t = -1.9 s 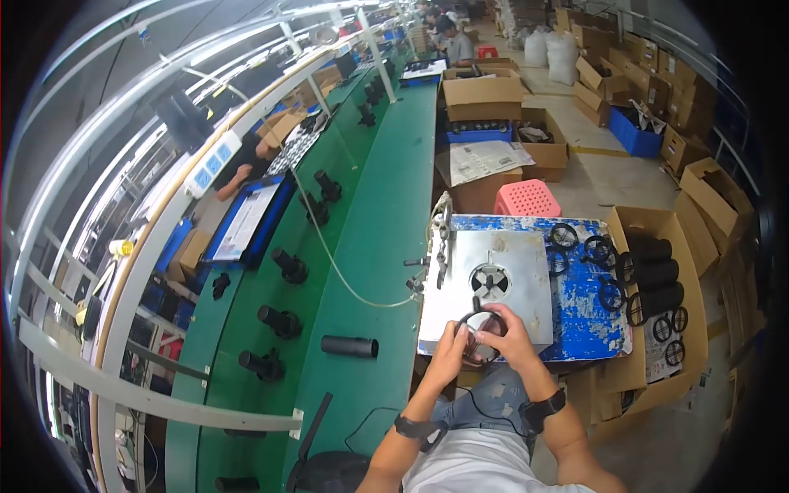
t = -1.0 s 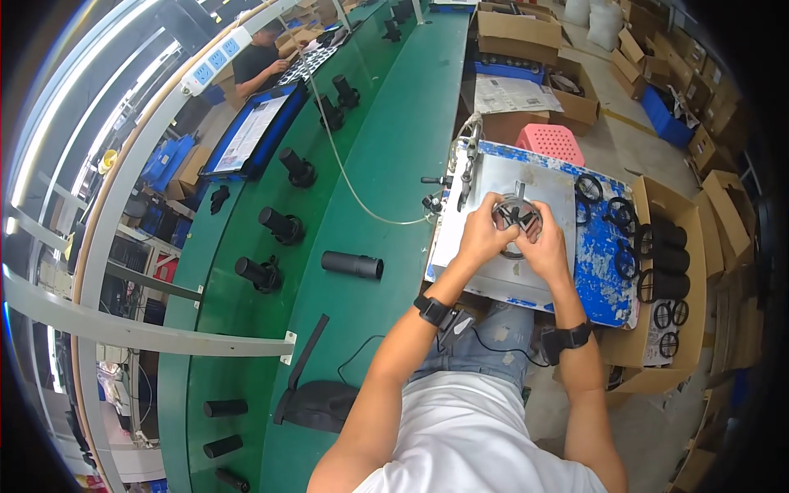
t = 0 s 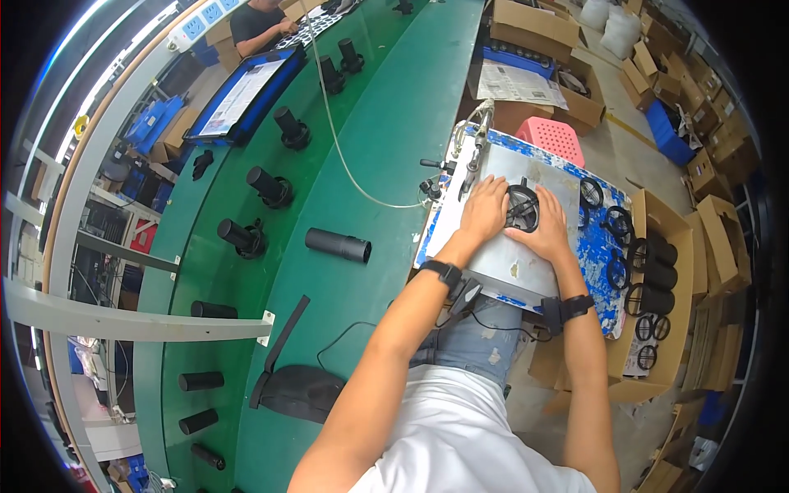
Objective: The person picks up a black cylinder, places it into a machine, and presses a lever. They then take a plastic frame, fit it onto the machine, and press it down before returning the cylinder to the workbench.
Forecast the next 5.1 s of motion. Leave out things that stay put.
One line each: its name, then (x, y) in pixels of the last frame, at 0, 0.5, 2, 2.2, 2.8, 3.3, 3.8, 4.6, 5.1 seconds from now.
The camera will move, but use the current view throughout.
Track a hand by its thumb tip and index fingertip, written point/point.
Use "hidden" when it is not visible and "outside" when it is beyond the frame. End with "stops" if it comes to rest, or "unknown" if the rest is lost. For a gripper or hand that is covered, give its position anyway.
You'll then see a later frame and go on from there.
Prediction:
black plastic ring frame: (520, 207) (518, 208) (519, 203) (537, 207) (518, 209) stops
black cylinder: (215, 311) (215, 311) (215, 311) (215, 311) (215, 311) (233, 283) (422, 290) (565, 247) (533, 191)
left hand: (507, 197)/(506, 183) (437, 160)/(432, 152) (520, 237)/(510, 225) (540, 248)/(545, 226) (365, 413)/(379, 404) (228, 269)/(216, 269) (415, 259)/(424, 245) (486, 281)/(504, 303) (445, 298)/(454, 300)
right hand: (513, 229)/(543, 188) (506, 228)/(544, 193) (532, 201)/(538, 191) (546, 208)/(558, 198) (548, 210)/(553, 213) (535, 213)/(540, 210) (462, 258)/(426, 243) (593, 256)/(597, 213) (514, 190)/(524, 180)

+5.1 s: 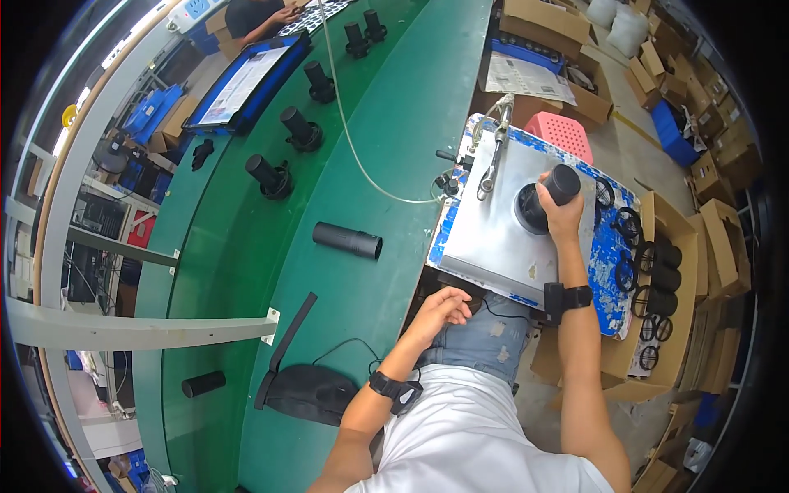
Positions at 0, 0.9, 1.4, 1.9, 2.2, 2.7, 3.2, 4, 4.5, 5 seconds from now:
black plastic ring frame: (534, 208) (534, 208) (534, 208) (529, 205) (384, 222) (238, 247) (243, 243) (259, 233) stops
black plastic ring frame: (625, 274) (625, 274) (625, 274) (625, 274) (625, 274) (619, 270) (627, 278) (498, 272) (516, 271) (537, 212)
black cylinder: (554, 192) (554, 194) (553, 195) (549, 189) (506, 150) (224, 234) (237, 220) stops
left hand: (460, 298)/(469, 300) (448, 279)/(455, 281) (453, 150)/(445, 144) (443, 159)/(437, 158) (495, 224)/(495, 143) (229, 228)/(214, 226) (245, 212)/(218, 210) (485, 256)/(488, 262) (513, 273)/(510, 250) (528, 213)/(528, 187)
right hand: (534, 190)/(544, 180) (538, 192)/(548, 179) (538, 191)/(551, 182) (537, 182)/(549, 173) (441, 200)/(473, 88) (611, 277)/(619, 266) (620, 281)/(626, 279) (498, 283)/(500, 254) (517, 273)/(520, 262) (534, 217)/(545, 211)

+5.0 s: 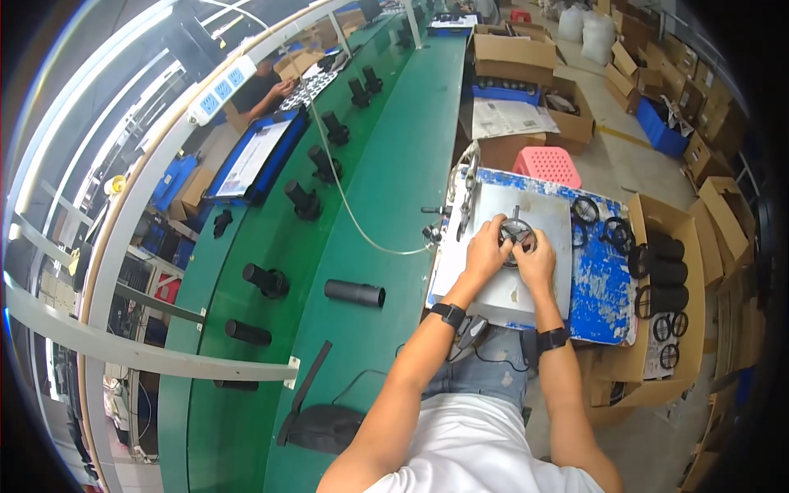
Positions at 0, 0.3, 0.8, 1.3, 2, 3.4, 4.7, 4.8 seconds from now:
black cylinder: (248, 332) (248, 332) (248, 332) (248, 332) (248, 332) (248, 332) (509, 268) (514, 269)
left hand: (508, 241)/(504, 218) (506, 233)/(505, 214) (500, 230)/(509, 207) (446, 217)/(445, 210) (495, 210)/(495, 202) (234, 289)/(218, 288) (478, 303)/(487, 283) (477, 297)/(493, 285)
right hand: (516, 243)/(526, 235) (521, 238)/(527, 217) (510, 258)/(536, 221) (511, 255)/(540, 217) (531, 226)/(542, 214) (559, 216)/(564, 228) (532, 258)/(513, 232) (536, 260)/(517, 232)

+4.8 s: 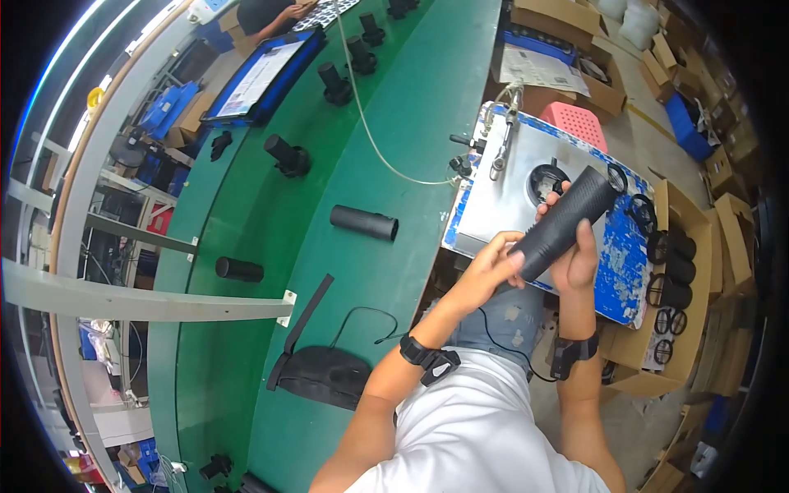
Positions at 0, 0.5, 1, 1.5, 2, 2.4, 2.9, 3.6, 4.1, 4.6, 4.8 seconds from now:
black plastic ring frame: (547, 185) (547, 185) (547, 185) (547, 185) (547, 185) (547, 185) (547, 185) (375, 218) (281, 199) (333, 162) (333, 162)
black cylinder: (565, 224) (569, 164) (561, 166) (553, 152) (559, 152) (557, 154) (562, 158) (331, 197) (269, 184) (320, 148) (320, 148)
left hand: (512, 248)/(527, 237) (486, 264)/(497, 266) (490, 267)/(499, 268) (471, 260)/(480, 259) (473, 144)/(472, 143) (472, 132)/(470, 128) (468, 139)/(458, 149) (406, 200)/(371, 171) (273, 185)/(254, 194) (319, 217)/(302, 195) (348, 239)/(339, 219)
right hand: (585, 219)/(563, 185) (577, 165)/(582, 149) (550, 171)/(569, 162) (550, 164)/(562, 154) (551, 164)/(562, 153) (553, 169)/(564, 157) (552, 170)/(564, 158) (482, 239)/(485, 188) (611, 274)/(612, 267) (599, 233)/(606, 218) (589, 226)/(597, 219)

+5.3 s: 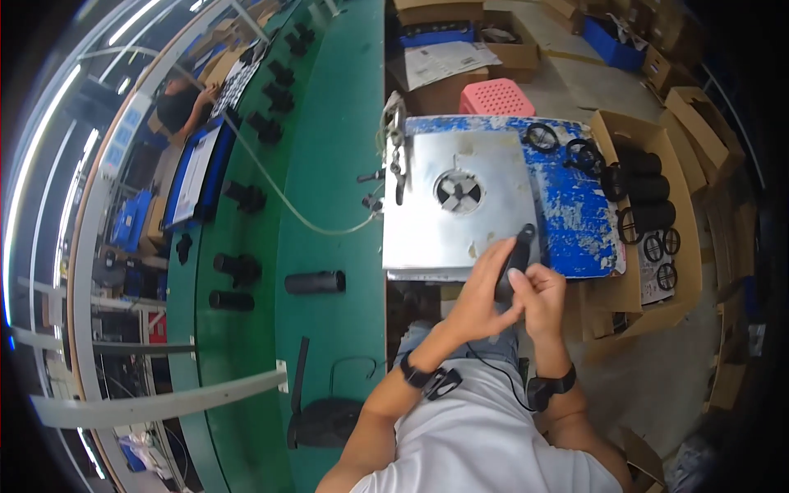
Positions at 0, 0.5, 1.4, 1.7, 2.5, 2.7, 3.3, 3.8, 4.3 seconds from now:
black plastic ring frame: (517, 261) (461, 273) (459, 193) stops
left hand: (511, 295)/(500, 241) (465, 277)/(452, 268) (456, 202)/(445, 177) (446, 190)/(443, 165) (451, 190)/(435, 166) (420, 192)/(416, 177) (360, 156)/(358, 167) (447, 190)/(434, 178) (442, 187)/(439, 183)
right hand: (518, 267)/(521, 282) (481, 268)/(485, 252) (470, 200)/(467, 172) (468, 194)/(468, 164) (456, 213)/(471, 163) stops

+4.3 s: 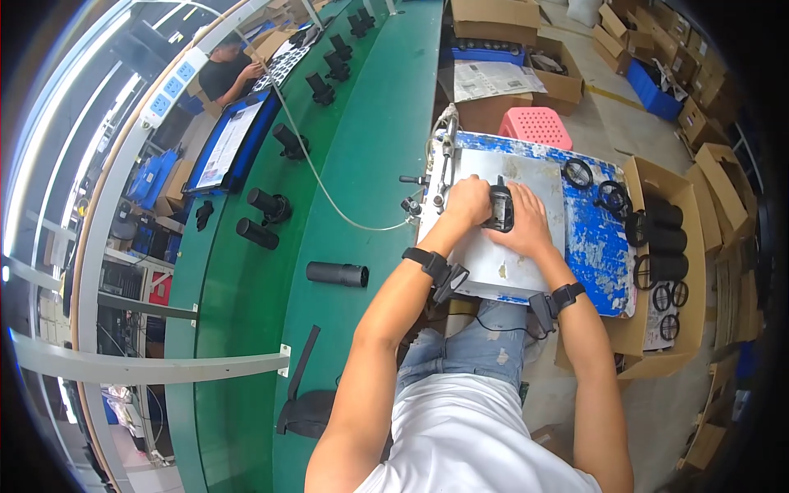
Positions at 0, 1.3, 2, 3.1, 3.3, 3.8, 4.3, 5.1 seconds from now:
black cylinder: (256, 233) (256, 233) (256, 233) (244, 214) (205, 260) (402, 360) (460, 288) (497, 186)
left hand: (481, 202)/(478, 197) (487, 239)/(490, 225) (512, 240)/(503, 228) (271, 215)/(257, 203) (262, 239)/(246, 223) (432, 297)/(405, 253) (444, 312)/(458, 272) (447, 312)/(459, 312)
right hand: (491, 232)/(512, 184) (501, 207)/(508, 183) (520, 200)/(520, 187) (555, 220)/(556, 224) (564, 202)/(561, 203) (489, 260)/(451, 256) (530, 257)/(513, 217) (511, 176)/(514, 159)

